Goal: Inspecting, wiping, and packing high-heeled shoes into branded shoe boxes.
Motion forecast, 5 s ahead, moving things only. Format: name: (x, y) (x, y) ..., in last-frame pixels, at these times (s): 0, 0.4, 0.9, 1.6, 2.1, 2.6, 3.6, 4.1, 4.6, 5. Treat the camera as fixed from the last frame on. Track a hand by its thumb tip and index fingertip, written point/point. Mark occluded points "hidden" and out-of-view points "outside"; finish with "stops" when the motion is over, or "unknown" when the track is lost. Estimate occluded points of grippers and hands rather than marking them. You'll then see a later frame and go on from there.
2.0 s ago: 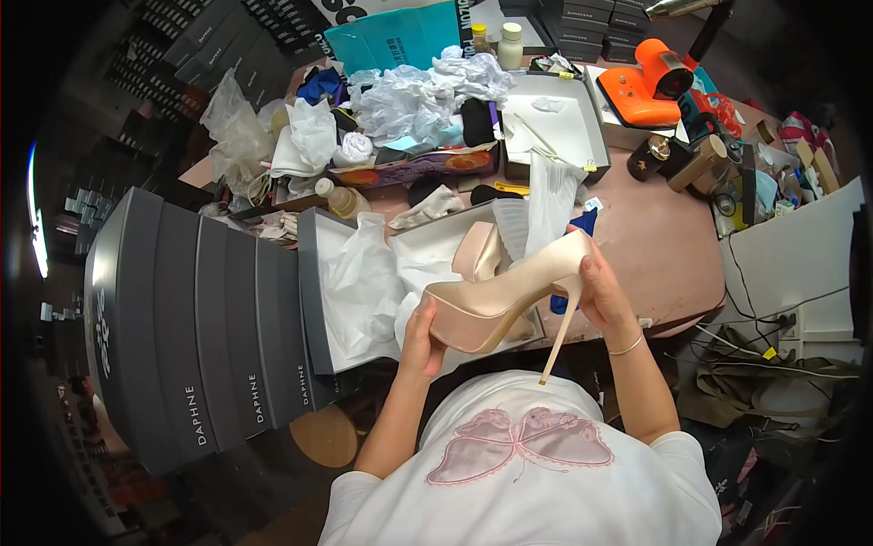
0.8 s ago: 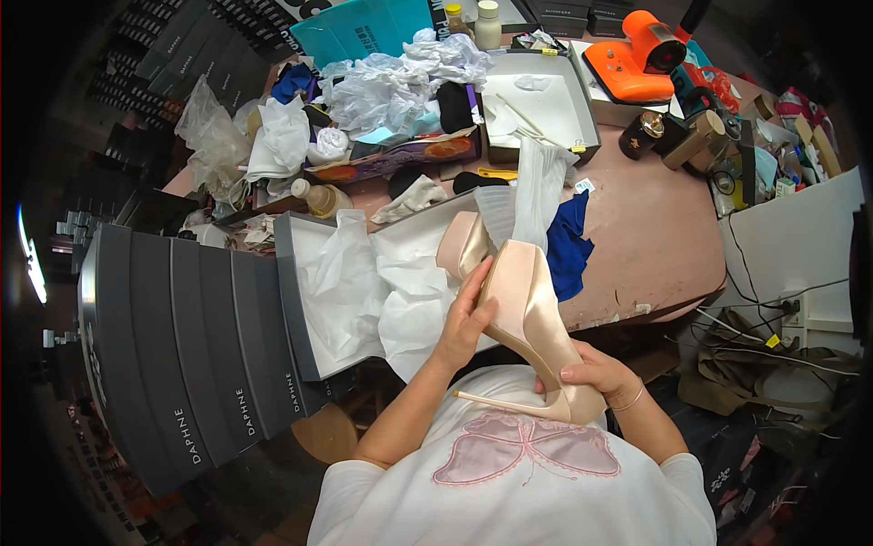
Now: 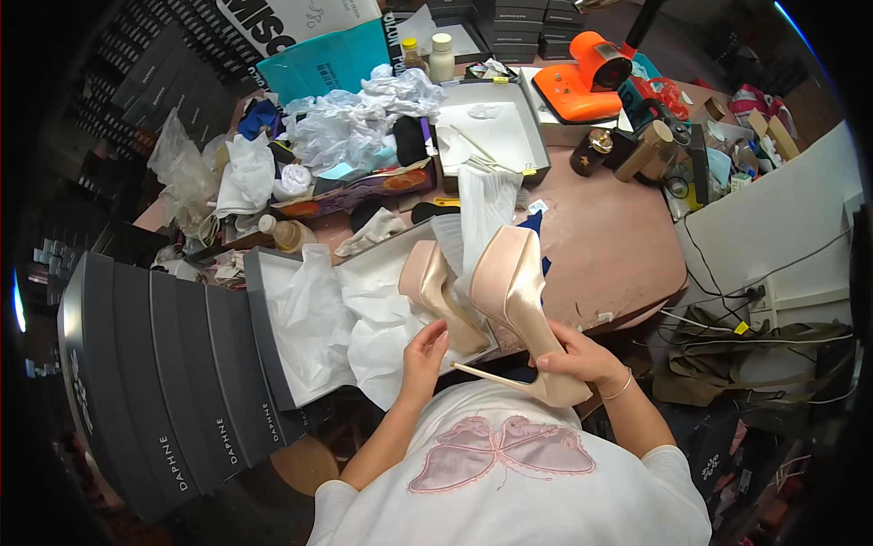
champagne satin high-heeled shoe: (522, 307) (524, 316) (516, 298) (448, 302) (586, 281) (562, 265) stops
champagne satin high-heeled shoe: (436, 291) (436, 291) (436, 291) (436, 291) (436, 291) (430, 301) (536, 313) (515, 430) (485, 433) (463, 406)
white dust bag: (382, 339) (382, 339) (382, 339) (382, 339) (382, 339) (382, 339) (370, 240) (415, 314) (411, 388) (453, 407)
left hand: (444, 333)/(443, 320) (444, 333)/(457, 346) (463, 333)/(435, 291) (435, 320)/(415, 270) (456, 313)/(437, 286) (427, 321)/(419, 299) (368, 274)/(354, 285) (414, 358)/(407, 333) (378, 391)/(343, 380) (523, 444)/(544, 432)
right hand: (539, 363)/(523, 333) (546, 340)/(520, 331) (527, 354)/(520, 309) (492, 426)/(510, 318) (600, 301)/(593, 268) (562, 299)/(545, 286) (593, 341)/(544, 310) (587, 428)/(522, 404) (521, 410)/(490, 399) (462, 378)/(434, 377)

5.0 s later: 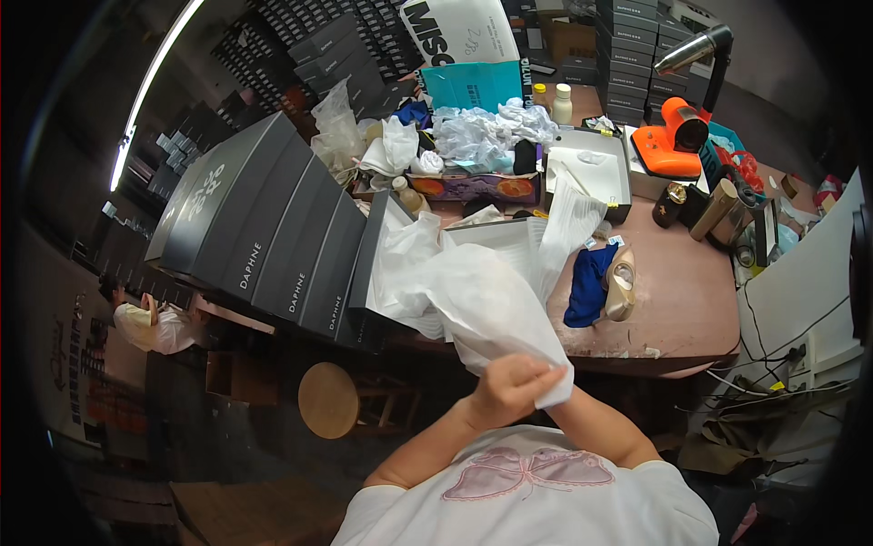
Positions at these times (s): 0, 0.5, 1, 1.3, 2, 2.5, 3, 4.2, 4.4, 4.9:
champagne satin high-heeled shoe: (502, 317) (505, 308) (440, 224) (526, 273) (479, 262) (481, 295) (478, 284) hidden hidden hidden
white dust bag: (494, 311) (486, 290) (444, 242) (502, 265) (464, 258) (474, 290) (471, 279) (478, 279) (478, 279) hidden
white dust bag: (405, 266) (405, 266) (405, 266) (405, 266) (405, 266) (405, 266) (405, 266) (405, 266) (405, 266) (458, 261)
left hand: (540, 385)/(561, 367) (497, 408)/(504, 382) (437, 287)/(431, 270) (505, 354)/(498, 305) (448, 335)/(437, 326) (449, 321)/(451, 318) (497, 310)/(501, 302) (518, 312)/(516, 297) (476, 320)/(473, 305) (429, 257)/(433, 249)
right hand: (509, 321)/(487, 317) (508, 291)/(487, 283) (527, 338)/(530, 303) (539, 267)/(532, 257) (483, 303)/(485, 291) (505, 328)/(502, 306) (509, 330)/(518, 314) (557, 346)/(555, 343) (467, 267)/(478, 237) (470, 211)/(472, 181)

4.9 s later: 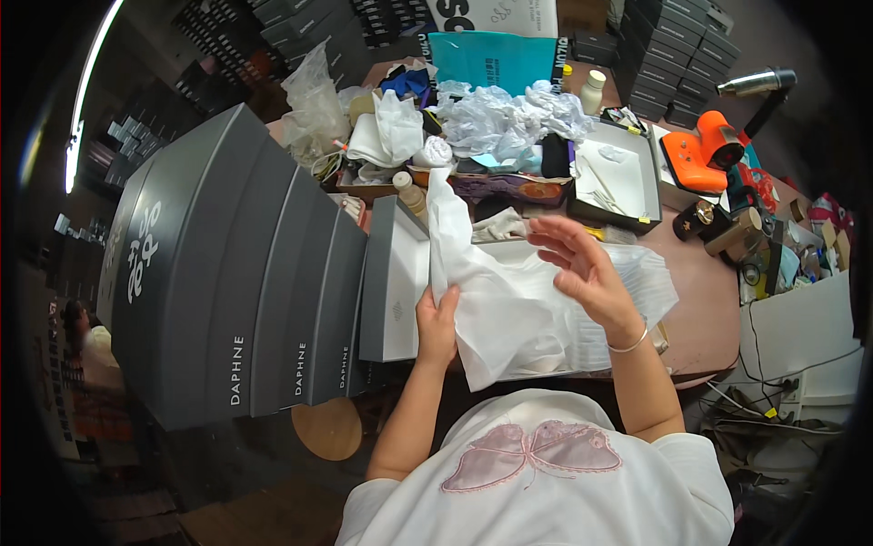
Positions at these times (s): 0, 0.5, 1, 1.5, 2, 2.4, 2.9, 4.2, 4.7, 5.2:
champagne satin high-heeled shoe: (659, 336) (659, 336) (664, 326) (742, 360) (601, 386) (561, 398) (553, 422) (579, 400) (576, 391) (589, 408)
white dust bag: (498, 300) (487, 276) (481, 238) (491, 248) (523, 319) (495, 330) (499, 342) (498, 328) (493, 325) (502, 322)
left hand: (456, 289)/(458, 275) (502, 339)/(488, 302) (536, 262)/(511, 225) (529, 270)/(521, 265) (493, 372)/(491, 367) (509, 412)/(461, 389) (437, 337)/(436, 320) (540, 348)/(528, 326) (540, 350)/(525, 326) (538, 325)/(540, 326)
right hand: (552, 276)/(544, 222) (657, 348)/(671, 326) (628, 337)/(637, 313) (698, 406)/(696, 382) (584, 372)/(560, 354) (574, 358)/(544, 357) (591, 376)/(549, 377) (622, 401)/(592, 400) (619, 397)/(592, 396) (633, 407)/(606, 407)

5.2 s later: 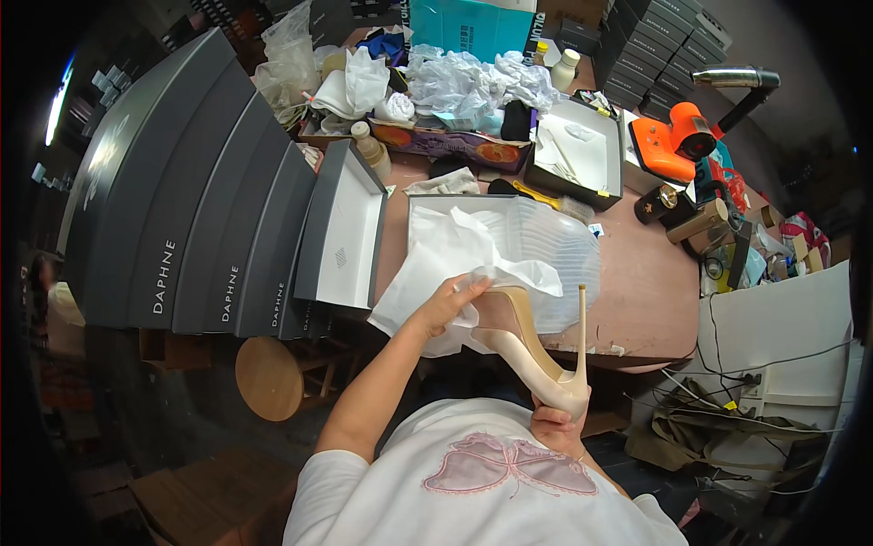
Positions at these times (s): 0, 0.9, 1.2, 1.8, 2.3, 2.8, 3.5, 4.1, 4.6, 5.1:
champagne satin high-heeled shoe: (525, 352) (503, 339) (477, 321) (450, 374) (453, 374) (441, 374) (441, 378) (442, 285) (667, 313) (530, 291)
white dust bag: (443, 273) (452, 310) (528, 284) (506, 354) (510, 352) (487, 353) (491, 343) (478, 276) (488, 134) (462, 270)
left hand: (480, 278)/(484, 284) (443, 292)/(470, 287) (458, 291)/(480, 293) (435, 358)/(456, 340) (458, 370)/(471, 347) (456, 364)/(450, 337) (452, 377)/(448, 347) (433, 290)/(430, 271) (492, 180)/(500, 151) (382, 263)/(401, 237)
right hand: (581, 377)/(550, 373) (536, 389)/(506, 356) (487, 402)/(466, 375) (493, 408)/(508, 348) (493, 397)/(506, 353) (494, 382)/(495, 344) (496, 367)/(490, 346) (460, 403)/(454, 361) (702, 412)/(675, 359) (585, 300)/(549, 290)

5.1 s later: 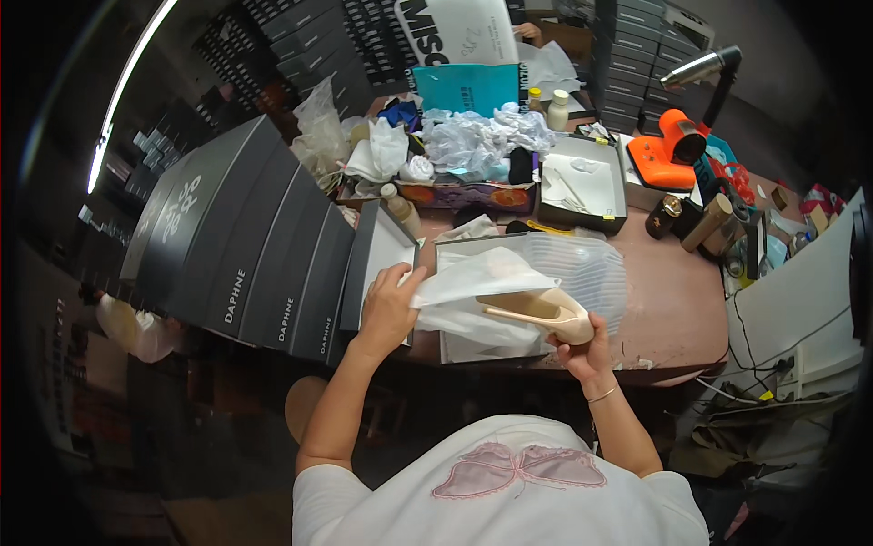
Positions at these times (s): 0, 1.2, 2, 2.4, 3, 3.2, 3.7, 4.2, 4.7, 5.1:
champagne satin high-heeled shoe: (543, 311) (509, 295) (466, 306) (504, 289) (502, 291) (496, 283) hidden hidden hidden hidden
white dust bag: (475, 293) (492, 295) (466, 297) (498, 289) (498, 292) (491, 287) hidden hidden hidden hidden
striped translucent wrapping paper: (580, 273) (580, 273) (580, 273) (580, 273) (580, 273) (580, 273) (482, 285) (502, 312) hidden hidden
gray shoe box lid with logo: (378, 266) (378, 266) (378, 266) (378, 266) (378, 266) (378, 266) (378, 266) (446, 267) (496, 303) (490, 313)
left hand: (408, 293)/(422, 271) (499, 415)/(513, 374) (425, 290)/(400, 268) (508, 289)/(496, 278) (505, 326)/(503, 301) (487, 319)/(487, 298) (489, 368)/(486, 346) (450, 374)/(453, 367) (452, 321)/(442, 305) (448, 332)/(446, 331)
right hand: (593, 311)/(561, 308) (532, 309)/(514, 287) (505, 349)/(514, 300) (518, 314)/(541, 294) (530, 343)/(534, 327) (582, 355)/(579, 361) (473, 309)/(460, 292) (465, 250)/(481, 239) (536, 309)/(550, 310) (532, 319)/(538, 322)

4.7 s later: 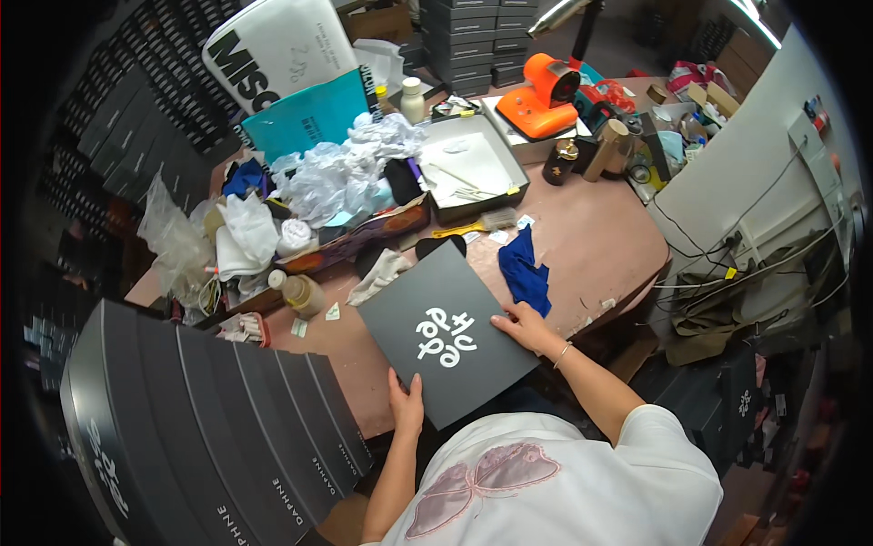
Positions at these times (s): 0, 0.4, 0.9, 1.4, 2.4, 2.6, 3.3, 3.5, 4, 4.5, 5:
gray shoe box with white interior: (447, 339) (444, 353) (575, 278) (630, 230) stops
gray shoe box lid with logo: (447, 333) (447, 346) (581, 272) (635, 224) stops
gray shoe box with white interior: hidden hidden hidden (182, 494) (182, 494) (202, 505) (467, 365) (469, 347) (481, 347) (477, 346) (475, 333)
gray shoe box lid with logo: (106, 457) (106, 457) (106, 457) (106, 457) (106, 457) (124, 478) (466, 362) (467, 344) (477, 342) (473, 334) (405, 365)
left hand: (417, 375)/(395, 364) (419, 387)/(413, 384) (557, 325)/(530, 300) (531, 356)/(517, 346) outside unknown
right hand: (493, 321)/(502, 311) (492, 331)/(495, 327) (628, 273)/(618, 267) (558, 268)/(553, 234) (178, 430)/(144, 338) (172, 436)/(169, 361) (513, 343)/(501, 330) (512, 307)/(509, 315) (525, 302)/(520, 314) (525, 300)/(516, 312) (432, 413)/(422, 402)

